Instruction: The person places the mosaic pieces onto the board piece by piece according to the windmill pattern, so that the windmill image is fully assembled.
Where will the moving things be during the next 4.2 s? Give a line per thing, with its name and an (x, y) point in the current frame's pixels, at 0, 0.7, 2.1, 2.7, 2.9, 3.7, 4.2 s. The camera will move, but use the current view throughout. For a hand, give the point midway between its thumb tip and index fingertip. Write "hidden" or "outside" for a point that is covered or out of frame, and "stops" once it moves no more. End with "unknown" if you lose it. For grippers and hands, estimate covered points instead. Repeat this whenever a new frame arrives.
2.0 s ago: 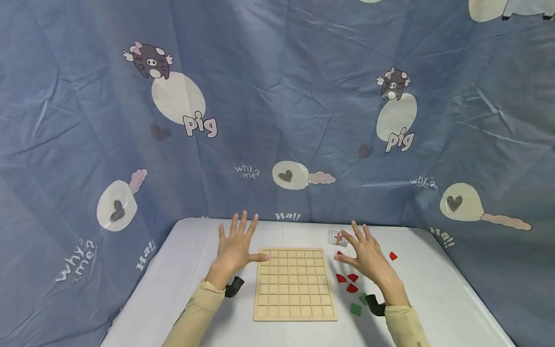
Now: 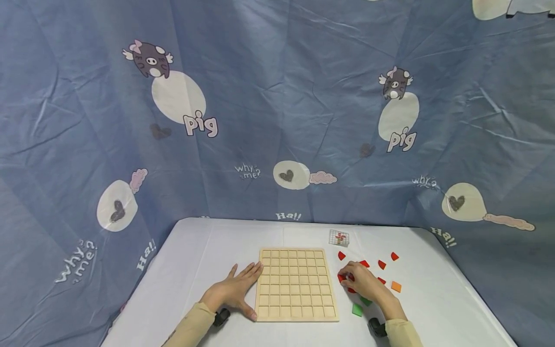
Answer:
red quarter-circle tile: (342, 279) (341, 277) (340, 277) (341, 277) (341, 278) (337, 274) (321, 264)
right hand: (333, 279) (333, 279) (334, 278) (336, 276) (336, 278) (332, 273) (316, 262)

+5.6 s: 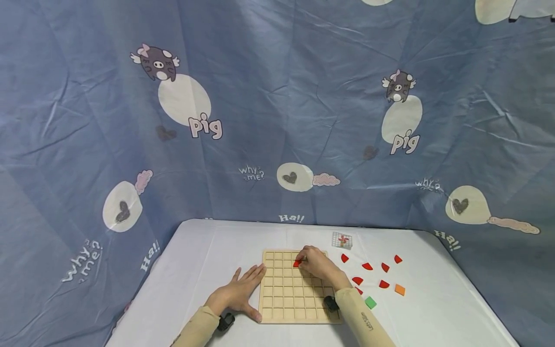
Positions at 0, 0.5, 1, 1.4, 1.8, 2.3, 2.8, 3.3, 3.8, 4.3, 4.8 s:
right hand: (292, 263) (291, 264) (291, 264) (292, 262) (298, 259) (322, 257) (341, 256) (339, 257) stops

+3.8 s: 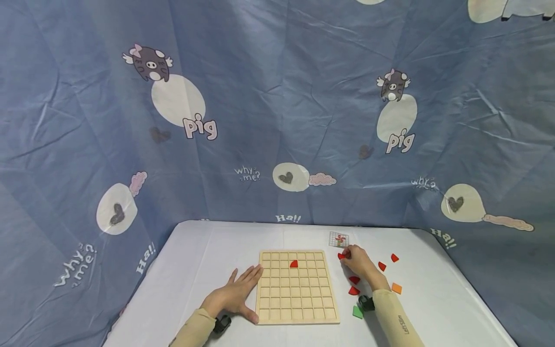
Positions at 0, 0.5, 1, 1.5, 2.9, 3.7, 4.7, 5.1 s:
red quarter-circle tile: (342, 256) (341, 258) (341, 259) (340, 258) (299, 268) (294, 272) stops
right hand: (337, 259) (336, 260) (336, 261) (334, 260) (292, 269) stops

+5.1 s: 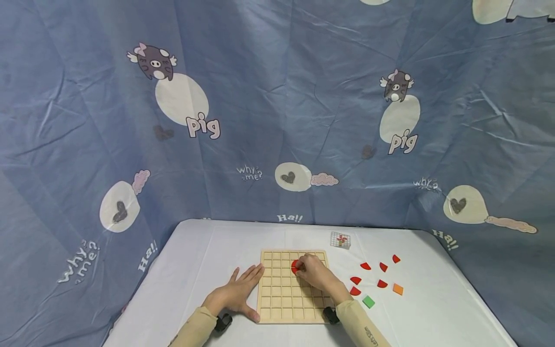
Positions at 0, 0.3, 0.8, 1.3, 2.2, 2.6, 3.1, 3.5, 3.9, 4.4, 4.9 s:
red quarter-circle tile: (356, 280) (356, 280) (356, 280) (356, 280) (356, 280) (355, 279) (354, 276) (353, 277) (352, 277) (340, 273) (318, 271)
right hand: (291, 271) (291, 271) (295, 267) (320, 268) (352, 278) (350, 282) (349, 278) (348, 276) (348, 277) (335, 273) (314, 271)

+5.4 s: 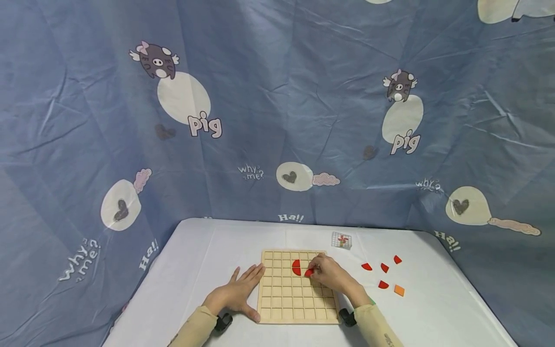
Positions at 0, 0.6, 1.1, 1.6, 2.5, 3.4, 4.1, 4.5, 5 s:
right hand: (304, 273) (301, 272) (299, 272) (300, 272) (316, 268) (358, 269) (360, 268) stops

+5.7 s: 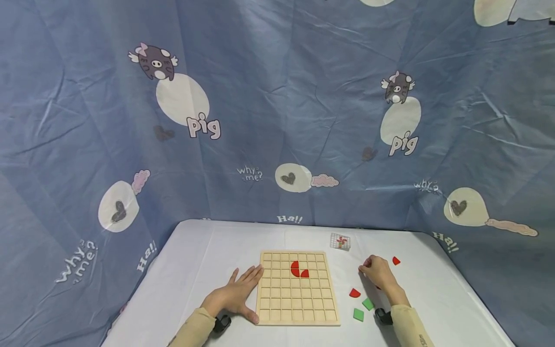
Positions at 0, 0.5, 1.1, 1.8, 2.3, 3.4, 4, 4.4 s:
red quarter-circle tile: (362, 269) (361, 268) (362, 268) (352, 268) (327, 270) (314, 272) stops
right hand: (356, 269) (355, 270) (355, 270) (345, 269) (321, 271) (307, 273) stops

